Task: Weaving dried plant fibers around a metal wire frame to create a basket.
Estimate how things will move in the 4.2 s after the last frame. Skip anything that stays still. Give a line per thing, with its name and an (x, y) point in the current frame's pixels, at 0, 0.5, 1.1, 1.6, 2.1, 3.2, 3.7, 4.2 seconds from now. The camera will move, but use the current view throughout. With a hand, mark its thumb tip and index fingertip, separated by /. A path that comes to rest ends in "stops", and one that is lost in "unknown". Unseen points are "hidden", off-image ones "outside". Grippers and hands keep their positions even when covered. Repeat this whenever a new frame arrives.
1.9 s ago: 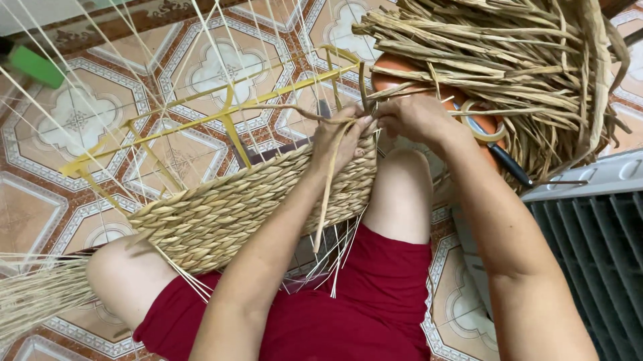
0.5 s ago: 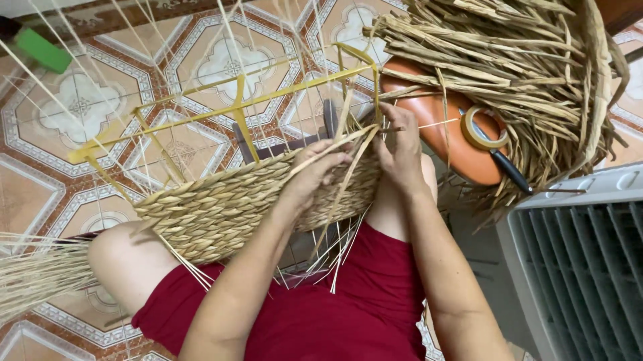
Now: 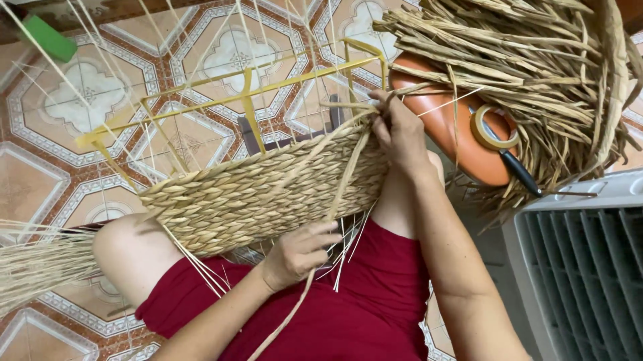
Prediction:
thin dried fiber strand: (320, 251) (308, 54) (335, 171) (347, 175) (347, 51) (333, 217) (295, 200) (273, 129)
short dried fiber strand: (316, 152) (358, 94) (312, 109) (292, 120) (297, 125) (315, 153) hidden hidden
left hand: (326, 245)/(315, 254) (361, 131)/(362, 121) (364, 133)/(370, 128) (352, 131)/(351, 116) (358, 140)/(352, 135) (319, 181)/(304, 149) (343, 145)/(347, 128) (355, 125)/(354, 115)
right hand: (377, 119)/(377, 97) (375, 120)/(377, 114) (374, 114)/(370, 108) (375, 128)/(372, 114) (379, 114)/(383, 110) (373, 111)/(376, 102) (368, 130)/(365, 112) (371, 119)/(370, 111)

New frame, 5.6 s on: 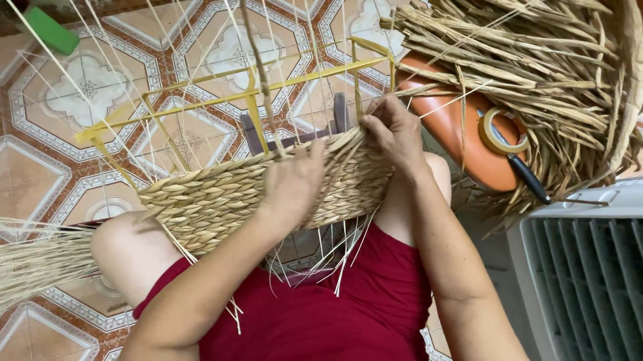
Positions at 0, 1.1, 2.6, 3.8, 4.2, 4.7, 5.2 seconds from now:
thin dried fiber strand: (261, 75) (199, 81) (199, 81) (237, 70) (211, 82) (222, 116) (278, 54)
short dried fiber strand: (337, 152) (335, 118) (332, 138) hidden (310, 159) (306, 139) (303, 118)
left hand: (320, 155)/(311, 152) (353, 139)/(345, 131) (316, 161)/(320, 138) (325, 102)/(335, 100) (288, 147)/(285, 140) (316, 151)/(319, 142) (327, 167)/(313, 157)
right hand: (366, 117)/(372, 113) (360, 124)/(359, 116) (364, 123)/(359, 117) (349, 122)/(347, 113) (337, 130)/(335, 124) (353, 125)/(349, 121) (329, 135)/(327, 125)

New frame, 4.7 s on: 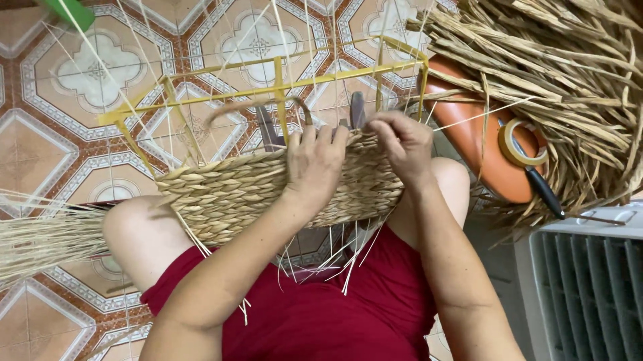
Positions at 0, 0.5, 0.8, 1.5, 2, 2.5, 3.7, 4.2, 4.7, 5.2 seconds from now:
thin dried fiber strand: (246, 102) (308, 45) (288, 41) (308, 240) (308, 236) (303, 235) stops
short dried fiber strand: (325, 133) (323, 112) (337, 87) (373, 77) (296, 140) (304, 143) (275, 140) stops
wide golden dried fiber strand: hidden hidden hidden hidden hidden (496, 84) (410, 116) (302, 167) (232, 201) (183, 224)
left hand: (333, 145)/(338, 137) (350, 160)/(338, 150) (329, 164)/(334, 152) (355, 125)/(349, 124) (318, 146)/(314, 138) (298, 156)/(304, 145) (357, 166)/(355, 118) unknown
right hand: (373, 122)/(369, 118) (347, 131)/(347, 121) (349, 125)/(352, 119) (358, 124)/(357, 118) (341, 135)/(342, 122) (459, 84)/(456, 80) (473, 116)/(467, 111) (473, 135)/(472, 129) (370, 134)/(369, 117) (362, 138)/(363, 133)

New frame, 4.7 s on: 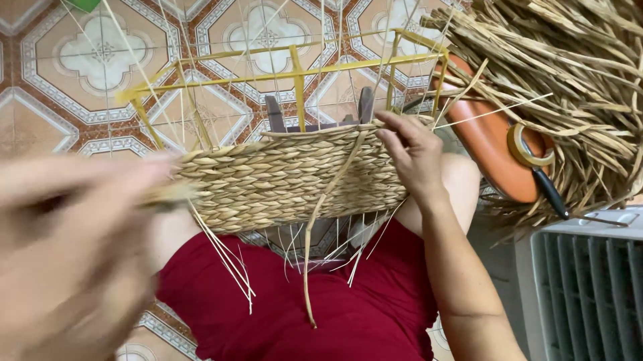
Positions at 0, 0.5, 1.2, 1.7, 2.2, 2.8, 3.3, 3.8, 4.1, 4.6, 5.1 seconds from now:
thin dried fiber strand: (308, 226) (308, 226) (308, 226) (297, 122) (261, 54) (264, 78) (224, 168) (195, 193) (195, 193) (195, 193) (197, 158)
wide golden dried fiber strand: (258, 191) (203, 213) (201, 211) (188, 221) (201, 246) (201, 246) (201, 246) (168, 178) (205, 141) (187, 147) (187, 210)
right hand: (383, 130)/(382, 113) (373, 134)/(375, 129) (361, 125)/(364, 121) (367, 114)/(361, 113) (342, 121)/(347, 114) (333, 122)/(328, 118) (336, 117)/(338, 109) (318, 133)/(317, 123) (327, 123)/(328, 113) (320, 123)/(313, 114) (315, 125)/(319, 118)

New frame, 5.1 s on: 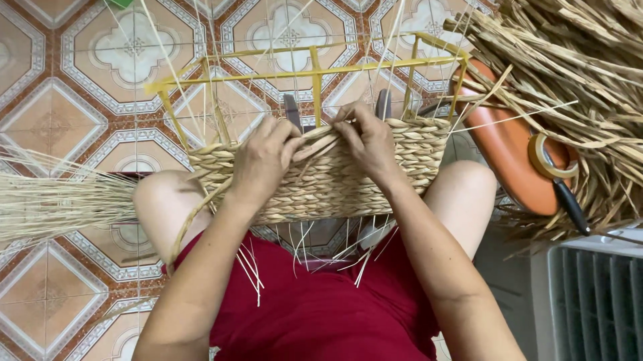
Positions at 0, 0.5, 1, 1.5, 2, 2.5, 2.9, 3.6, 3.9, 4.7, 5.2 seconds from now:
thin dried fiber strand: (230, 142) (234, 110) (237, 82) (360, 36) (355, 69) (317, 98) (239, 149) hidden hidden hidden hidden
wide golden dried fiber strand: (211, 197) (195, 170) (289, 163) (289, 163) (289, 163) (289, 163) (289, 163) (176, 145) (199, 103) (146, 121) (171, 156)
left hand: (302, 143)/(292, 136) (322, 154)/(316, 136) (329, 156)/(314, 148) (313, 108)/(318, 92) (298, 119)/(300, 113) (281, 127)/(287, 122) (174, 159)/(148, 149) (286, 131)/(279, 121) (300, 121)/(306, 113) (276, 125)/(258, 91) (291, 153)/(285, 135)
right hand: (337, 123)/(341, 117) (353, 125)/(349, 118) (330, 124)/(329, 118) (329, 118)/(331, 115) (327, 124)/(328, 106) (333, 123)/(340, 109) (333, 128)/(334, 110) (314, 136)/(314, 120) (325, 124)/(325, 117) (318, 126)/(306, 116) (323, 114)/(329, 105)

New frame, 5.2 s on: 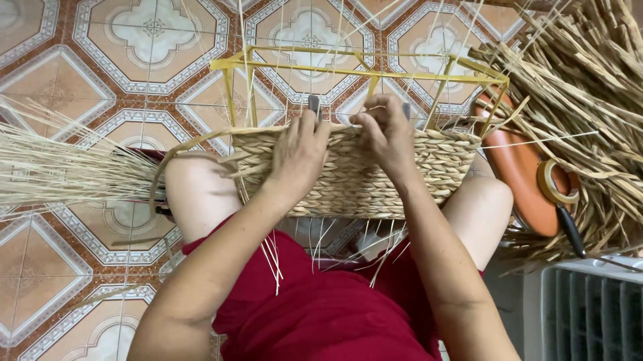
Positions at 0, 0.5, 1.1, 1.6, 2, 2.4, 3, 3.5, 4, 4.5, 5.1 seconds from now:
thin dried fiber strand: hidden (268, 72) (302, 106) (289, 123) (274, 141) (264, 123) stops
wide golden dried fiber strand: (211, 135) (202, 129) (202, 129) (219, 186) (226, 185) stops
long tan dried fiber strand: hidden hidden hidden hidden hidden hidden outside (349, 237) (134, 196) (171, 157) (184, 140)
left hand: (324, 148)/(324, 129) (340, 128)/(325, 116) (350, 132)/(350, 126) (298, 127)/(287, 125) (264, 145)/(264, 141) (275, 150)/(278, 146) (301, 162)/(305, 150) (318, 156)/(334, 140) (10, 98)/(45, 78) (328, 144)/(332, 127) (335, 136)/(333, 125)
right hand: (362, 114)/(369, 106) (339, 125)/(339, 115) (338, 126)/(336, 116) (336, 116)/(340, 112) (582, 130)/(573, 123) (541, 154)/(556, 146) outside (348, 236)/(337, 237) (368, 191)/(359, 181) (345, 121)/(349, 119) (350, 152)/(354, 148)

